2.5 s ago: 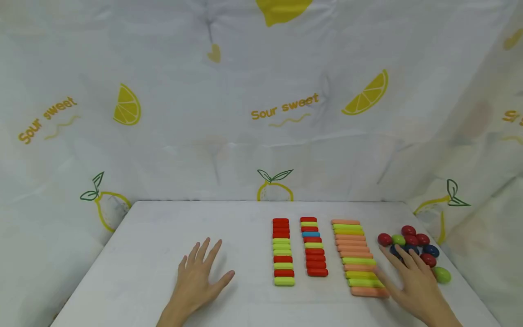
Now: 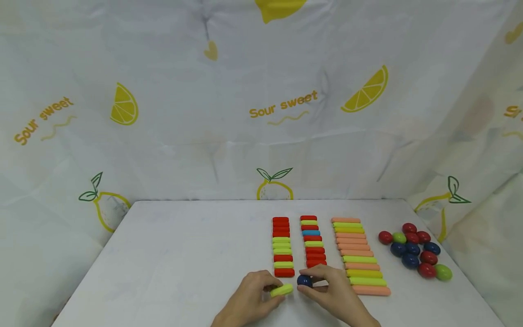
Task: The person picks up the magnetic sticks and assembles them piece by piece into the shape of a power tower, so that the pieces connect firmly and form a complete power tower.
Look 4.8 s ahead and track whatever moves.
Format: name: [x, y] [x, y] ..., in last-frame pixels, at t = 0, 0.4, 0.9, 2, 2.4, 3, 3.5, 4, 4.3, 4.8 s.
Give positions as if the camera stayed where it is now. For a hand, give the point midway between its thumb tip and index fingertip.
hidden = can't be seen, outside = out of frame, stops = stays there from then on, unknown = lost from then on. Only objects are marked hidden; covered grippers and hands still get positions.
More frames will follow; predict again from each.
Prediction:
short lime-green magnetic stick: [282, 290] [281, 293] [278, 300] [283, 307] [282, 308] [279, 302] [278, 298] [270, 302] [269, 302] [271, 313]
dark blue magnetic ball: [304, 282] [299, 284] [287, 291] [264, 306] [264, 309] [262, 306] [261, 306] [267, 313] [271, 317] [277, 325]
red magnetic ball: [385, 237] [385, 237] [385, 237] [383, 236] [383, 237] [327, 257] [294, 286] [281, 290] [275, 290] [264, 287]
left hand: [293, 297] [295, 298] [299, 296] [281, 314] [287, 316] [285, 309] [284, 306] [289, 295] [285, 294] [275, 292]
right hand: [303, 285] [297, 286] [295, 282] [387, 237] [388, 238] [329, 261] [294, 291] [282, 284] [281, 283] [293, 280]

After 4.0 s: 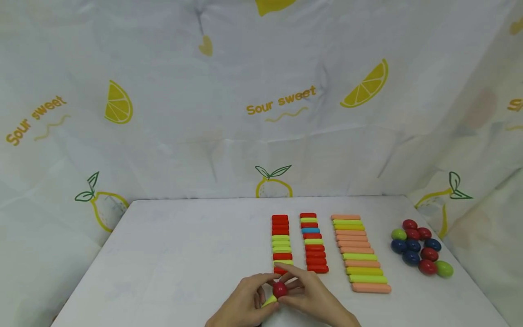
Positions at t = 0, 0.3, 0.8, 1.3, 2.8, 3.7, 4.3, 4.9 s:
short lime-green magnetic stick: [270, 302] [268, 301] [270, 313] [271, 316] [278, 313] stops
dark blue magnetic ball: [266, 312] [270, 317] [277, 325] hidden [297, 321] stops
red magnetic ball: [279, 290] [274, 290] [263, 287] [260, 299] [259, 303] stops
short red magnetic stick: [279, 271] [279, 271] [279, 271] [281, 274] [275, 291] stops
red magnetic ball: [427, 267] [427, 267] [427, 267] [427, 267] [427, 267] [388, 260] [366, 256] [291, 279]
left hand: [288, 294] [285, 293] [274, 291] [275, 307] [282, 305] stops
right hand: [281, 283] [280, 282] [293, 279] [287, 282] [324, 251] unknown

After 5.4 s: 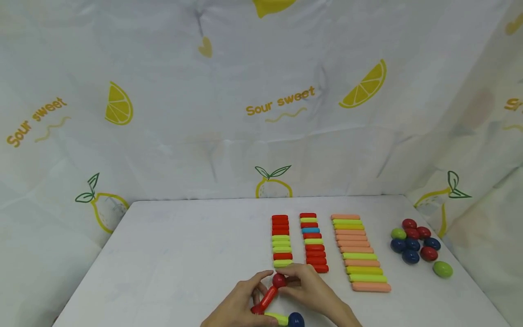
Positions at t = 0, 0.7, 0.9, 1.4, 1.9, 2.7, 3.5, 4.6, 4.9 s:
short lime-green magnetic stick: [278, 318] [276, 316] [275, 316] [276, 314] [276, 316] [274, 315] [275, 314] [278, 322] [278, 305]
dark blue magnetic ball: [296, 320] [294, 316] [293, 315] [293, 314] [294, 316] [293, 315] [293, 314] [294, 314] [289, 289]
red magnetic ball: [257, 310] [255, 310] [255, 310] [255, 309] [255, 310] [256, 309] [257, 309] [265, 318] [267, 320]
short red magnetic stick: [268, 297] [265, 297] [264, 297] [264, 296] [264, 296] [264, 295] [264, 294] [261, 309] [260, 302]
red magnetic ball: [279, 280] [275, 280] [274, 279] [273, 276] [273, 277] [272, 277] [272, 279] [264, 288] [256, 283]
short lime-green magnetic stick: [283, 263] [283, 270] [287, 275] [286, 290] [283, 296] [282, 296] [282, 295] [278, 300] [272, 285]
short red magnetic stick: [283, 256] [283, 256] [283, 256] [283, 256] [283, 256] [280, 259] [271, 269] [261, 280] [251, 275]
left hand: [283, 297] [285, 296] [283, 296] [283, 293] [282, 295] [281, 297] [282, 295] [269, 291] [261, 285]
right hand: [280, 284] [286, 275] [288, 280] [289, 293] [287, 286] [284, 265] [278, 268] [284, 260] [283, 252]

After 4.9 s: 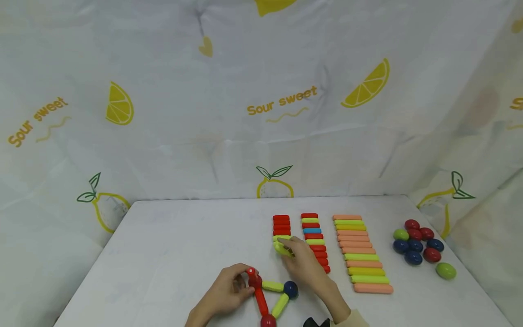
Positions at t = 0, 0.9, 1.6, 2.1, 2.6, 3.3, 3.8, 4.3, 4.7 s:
short lime-green magnetic stick: [279, 306] [280, 278] [279, 275] [276, 272] [272, 266] stops
dark blue magnetic ball: [290, 290] [274, 260] [269, 259] [267, 258] [263, 253] stops
red magnetic ball: [268, 322] [283, 298] [288, 292] [285, 288] [282, 281] stops
short red magnetic stick: [261, 302] [267, 290] [270, 290] [268, 288] [265, 282] stops
short lime-green magnetic stick: [273, 286] [264, 271] [262, 271] [260, 270] [256, 266] stops
short lime-green magnetic stick: [283, 250] [276, 250] [271, 250] [266, 249] [262, 244] stops
short lime-green magnetic stick: hidden hidden hidden [281, 249] [279, 245] [281, 271] stops
right hand: [284, 253] [279, 253] [277, 251] [283, 252] [283, 252] [285, 275] [297, 270] [357, 249] [409, 250]

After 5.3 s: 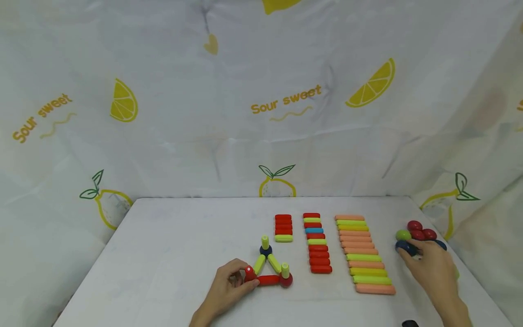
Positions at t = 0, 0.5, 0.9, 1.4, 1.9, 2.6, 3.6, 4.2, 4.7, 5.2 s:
dark blue magnetic ball: [411, 250] [330, 234] [272, 248] [249, 260] stops
lime-green magnetic ball: hidden hidden hidden hidden hidden hidden [443, 259] [330, 214] [270, 227] [269, 231]
right hand: [411, 249] [332, 236] [275, 252] [248, 262] [262, 250] [428, 240] [450, 261] [334, 215] [272, 230] [269, 234]

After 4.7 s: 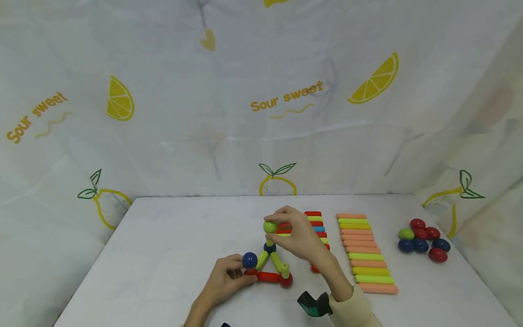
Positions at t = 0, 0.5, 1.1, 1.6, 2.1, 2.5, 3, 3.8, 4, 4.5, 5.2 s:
dark blue magnetic ball: [405, 245] [405, 245] [405, 245] [405, 246] [405, 246] [401, 238] [306, 237] [284, 262] stops
right hand: [272, 230] [270, 234] [310, 215] [393, 226] [407, 248] [402, 238] [307, 240] [282, 267] [282, 268] [287, 266] [362, 288]

